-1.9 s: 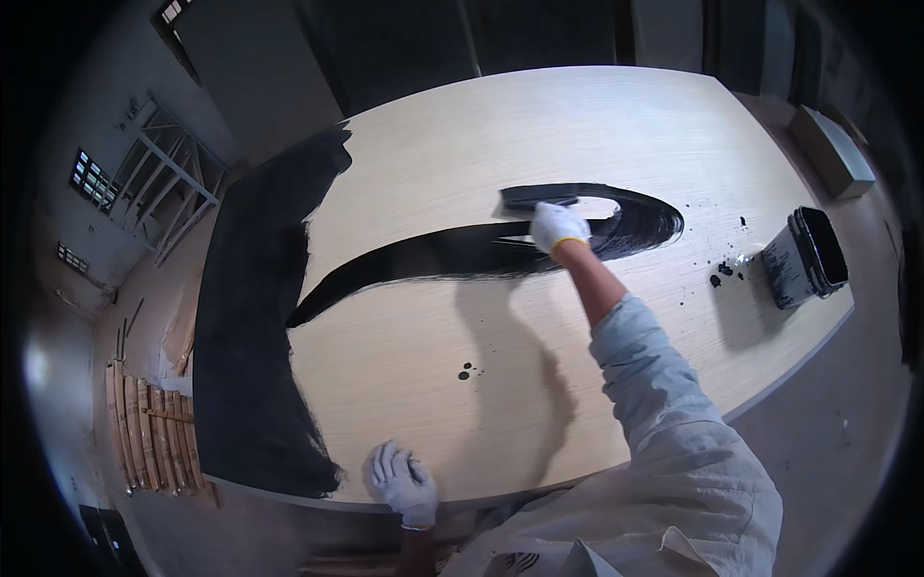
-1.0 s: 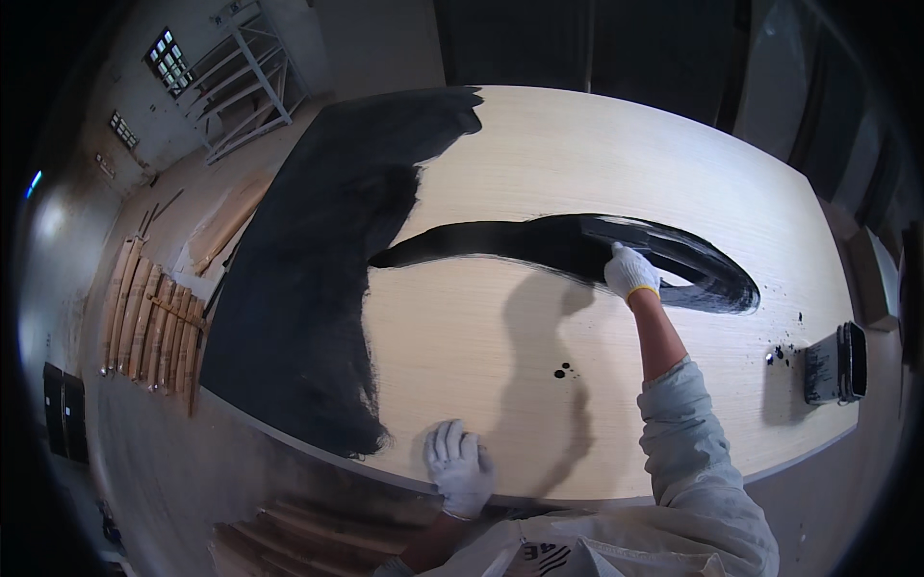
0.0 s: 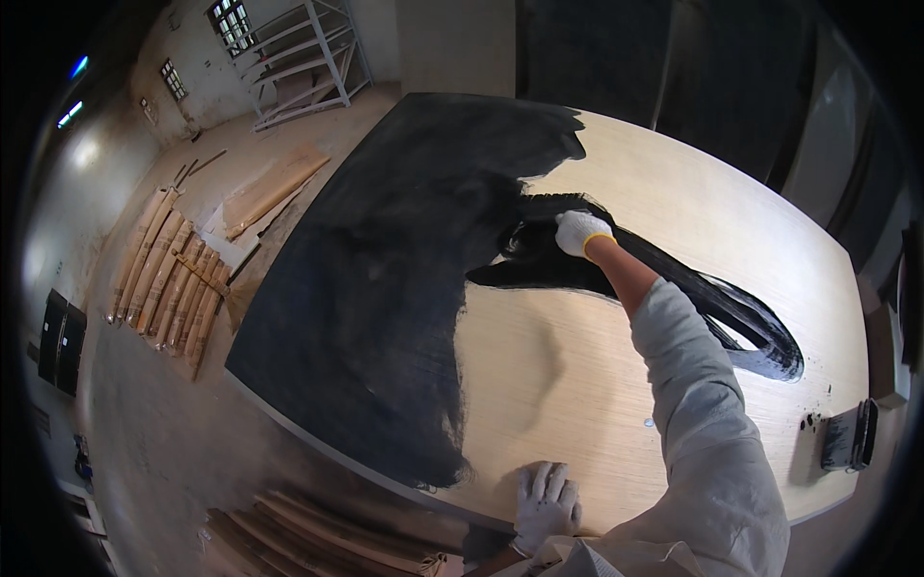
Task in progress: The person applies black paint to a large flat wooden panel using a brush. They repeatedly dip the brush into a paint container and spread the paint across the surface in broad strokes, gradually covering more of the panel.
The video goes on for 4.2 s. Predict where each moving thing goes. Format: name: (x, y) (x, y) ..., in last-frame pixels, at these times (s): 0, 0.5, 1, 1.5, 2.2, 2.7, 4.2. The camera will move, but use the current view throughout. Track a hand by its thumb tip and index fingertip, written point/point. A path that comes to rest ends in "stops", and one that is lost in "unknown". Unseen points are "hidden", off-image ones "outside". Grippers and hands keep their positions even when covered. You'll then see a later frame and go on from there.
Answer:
wide flat paintbrush: (553, 212) (558, 217) (765, 306) (739, 292) (801, 322) (815, 346) (776, 323)
left hand: (577, 500)/(572, 485) (569, 493)/(565, 485) (564, 492)/(566, 484) (542, 497)/(542, 489) (546, 480)/(542, 474) (556, 473)/(553, 465) (538, 490)/(538, 482)
right hand: (565, 229)/(563, 226) (556, 244)/(556, 242) (768, 324)/(765, 322) (745, 317)/(739, 309) (803, 338)/(802, 335) (818, 360)/(814, 354) (785, 342)/(778, 328)

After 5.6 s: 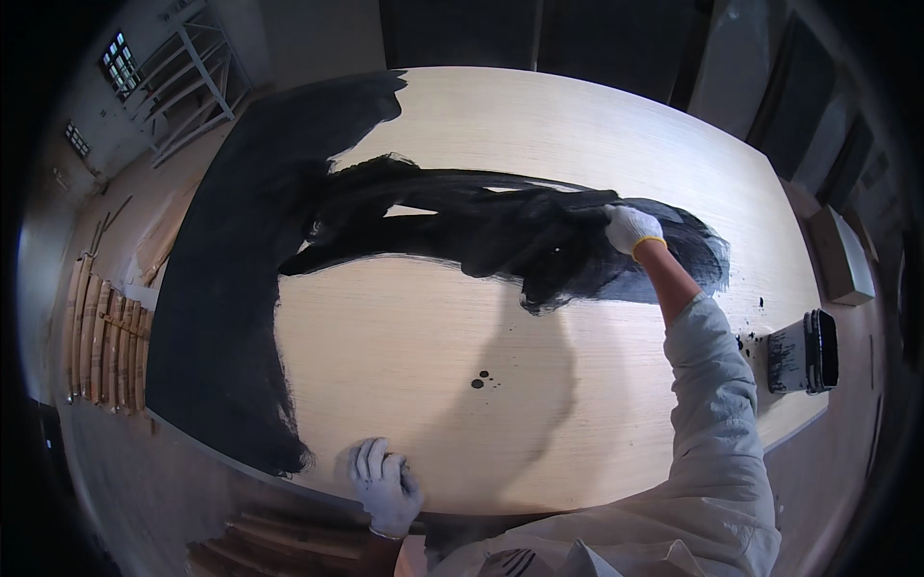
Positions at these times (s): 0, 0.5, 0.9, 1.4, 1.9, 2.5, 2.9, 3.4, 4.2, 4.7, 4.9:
wide flat paintbrush: (596, 206) (522, 200) (523, 218) (492, 192) (426, 233) (317, 255) (340, 186) (335, 192) (343, 172) (305, 286) (298, 284)
left hand: (403, 469)/(401, 461) (408, 473)/(403, 463) (412, 473)/(405, 464) (413, 472)/(407, 464) (421, 471)/(412, 463) (433, 474)/(417, 457) (438, 476)/(422, 460) (437, 474)/(426, 460) (435, 472)/(424, 461) (427, 471)/(412, 459) (426, 468)/(412, 457)
right hand: (609, 221)/(604, 210) (541, 217)/(529, 199) (544, 236)/(533, 217) (515, 206)/(505, 193) (450, 239)/(441, 224) (348, 250)/(333, 242) (360, 188)/(346, 180) (372, 177)/(345, 183) (382, 161)/(353, 163) (336, 275)/(316, 273) (329, 275)/(309, 274)

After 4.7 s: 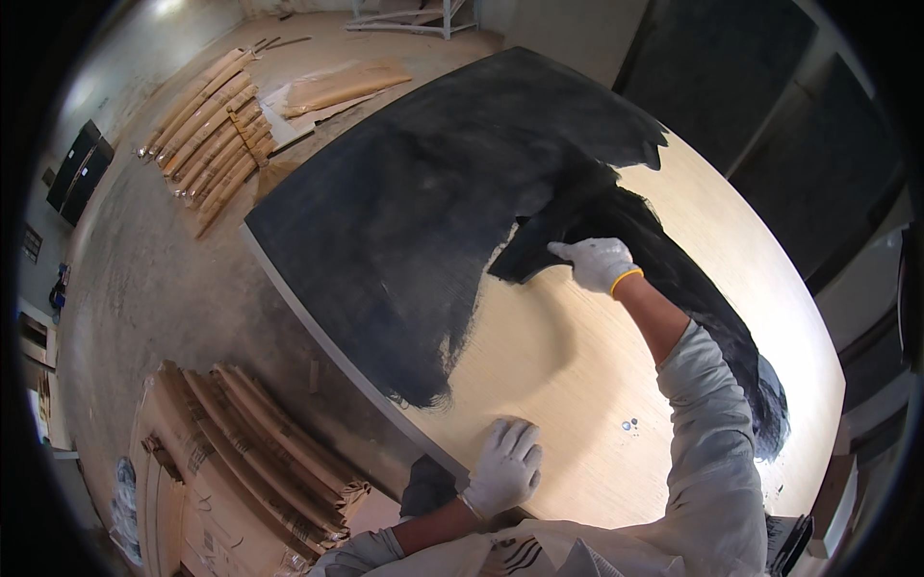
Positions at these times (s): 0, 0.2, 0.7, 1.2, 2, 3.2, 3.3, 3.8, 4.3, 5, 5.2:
wide flat paintbrush: (540, 248) (537, 243) (488, 317) (531, 243) (556, 282) (541, 322) (580, 273) (505, 342) (541, 319) (726, 418) (687, 348)
left hand: (538, 469)/(538, 453) (540, 466)/(539, 451) (539, 463)/(537, 447) (543, 461)/(541, 446) (534, 470)/(537, 451) (530, 477)/(532, 455) (530, 477)/(534, 455) (531, 476)/(535, 449) (522, 479)/(528, 456) (522, 477)/(530, 459) (515, 476)/(524, 457)
right hand: (579, 264)/(555, 246) (574, 260)/(551, 242) (549, 319)/(509, 313) (575, 260)/(545, 241) (590, 308)/(571, 281) (598, 337)/(562, 314) (615, 303)/(590, 278) (550, 366)/(528, 337) (589, 335)/(569, 314) (723, 441)/(723, 414) (705, 386)/(698, 357)

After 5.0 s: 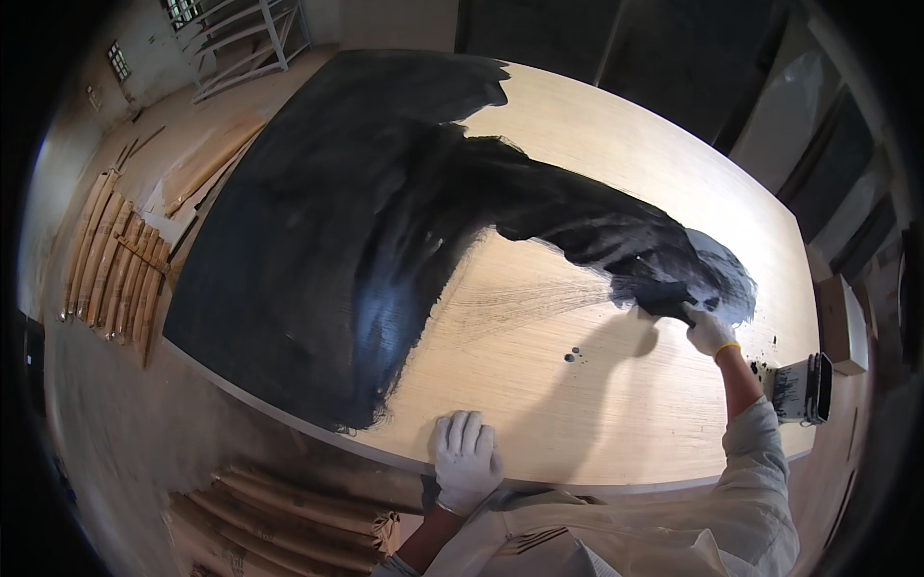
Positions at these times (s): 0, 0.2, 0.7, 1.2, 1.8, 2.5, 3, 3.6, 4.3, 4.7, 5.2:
wide flat paintbrush: (671, 301) (596, 256) (532, 242) (491, 285) (475, 257) (440, 317) (563, 268) (529, 293) (506, 259) (480, 235) (572, 210)
right hand: (680, 323)/(667, 299) (632, 282)/(613, 258) (574, 260)/(546, 238) (548, 281)/(505, 277) (523, 271)/(488, 255) (485, 319)/(454, 307) (595, 281)/(584, 273) (561, 312)/(554, 303) (502, 286)/(506, 282) (487, 261)/(492, 253) (594, 225)/(578, 201)

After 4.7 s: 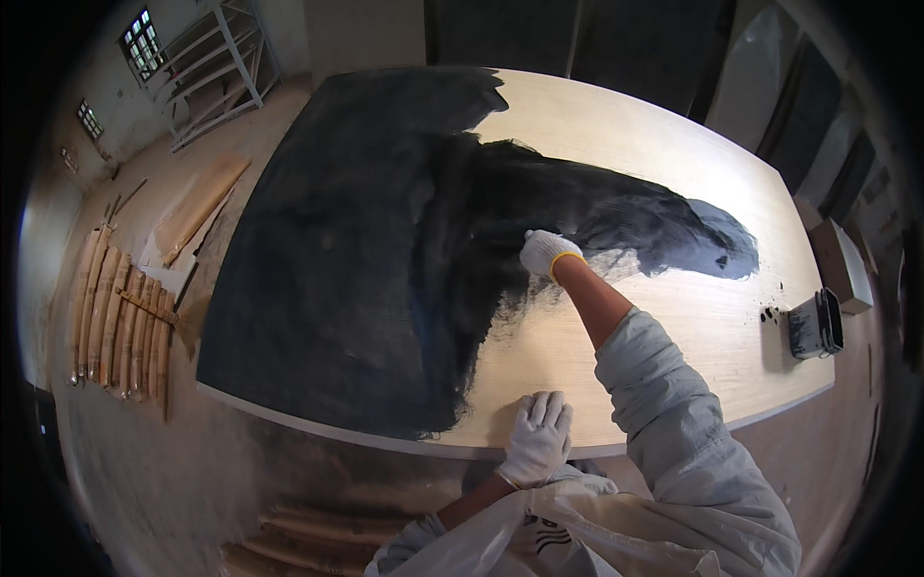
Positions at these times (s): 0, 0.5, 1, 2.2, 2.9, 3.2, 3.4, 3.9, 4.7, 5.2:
wide flat paintbrush: (517, 231) (592, 196) (507, 276) (534, 298) (562, 263) (574, 271) (497, 332) (599, 281) (606, 295) (595, 268)
left hand: (569, 432)/(569, 408) (574, 438)/(569, 418) (566, 433)/(562, 418) (552, 423)/(553, 410) (557, 425)/(558, 412) (574, 429)/(569, 412) (565, 430)/(564, 416) (568, 431)/(566, 417) stops
right hand: (529, 253)/(530, 246) (615, 207)/(596, 187) (560, 246)/(517, 263) (589, 287)/(542, 288) (580, 285)/(572, 269) (602, 286)/(588, 268) (532, 347)/(517, 331) (622, 302)/(618, 284) (637, 313)/(630, 304) (618, 284)/(612, 276)

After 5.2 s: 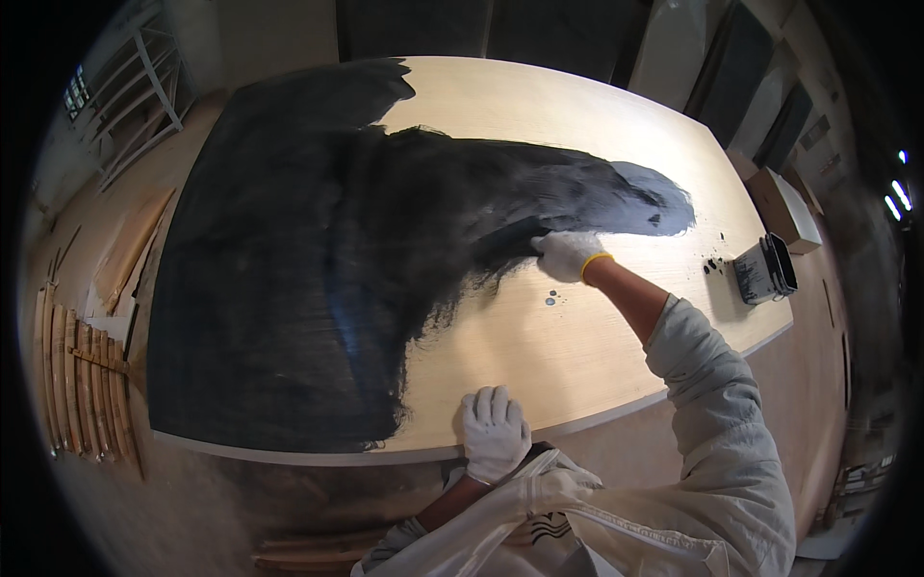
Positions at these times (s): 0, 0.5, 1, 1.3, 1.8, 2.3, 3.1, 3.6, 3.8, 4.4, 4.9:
wide flat paintbrush: (518, 244) (509, 269) (604, 238) (555, 258) (631, 238) (631, 221) (620, 166) (595, 163) (615, 158) (647, 170) (639, 172)
left hand: (520, 421)/(515, 405) (518, 418)/(513, 408) (517, 411)/(516, 402) (498, 412)/(499, 404) (499, 397)/(494, 388) (579, 397)/(575, 384) (600, 394)/(596, 384) (609, 385)/(600, 385) (608, 385)/(599, 388) (602, 389)/(598, 388) (611, 387)/(599, 381)
right hand: (545, 256)/(538, 249) (546, 280)/(528, 261) (621, 253)/(616, 252) (584, 272)/(577, 269) (645, 258)/(638, 251) (648, 235)/(640, 230) (633, 175)/(630, 177) (616, 174)/(615, 174) (628, 169)/(631, 169) (661, 176)/(667, 181) (656, 178)/(661, 181)

